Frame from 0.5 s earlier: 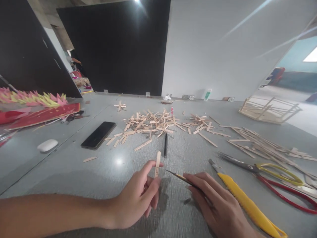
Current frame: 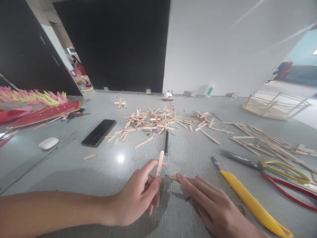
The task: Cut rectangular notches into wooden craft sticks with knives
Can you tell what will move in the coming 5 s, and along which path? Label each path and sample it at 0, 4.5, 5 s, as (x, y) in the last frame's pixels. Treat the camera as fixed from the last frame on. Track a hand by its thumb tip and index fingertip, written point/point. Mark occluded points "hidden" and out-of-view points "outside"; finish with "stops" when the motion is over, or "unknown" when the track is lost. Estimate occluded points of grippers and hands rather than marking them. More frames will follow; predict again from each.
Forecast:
slim craft knife: (178, 180) hidden (174, 187)
left hand: (163, 174)/(165, 168) (163, 185)/(169, 173) (161, 175)/(164, 179)

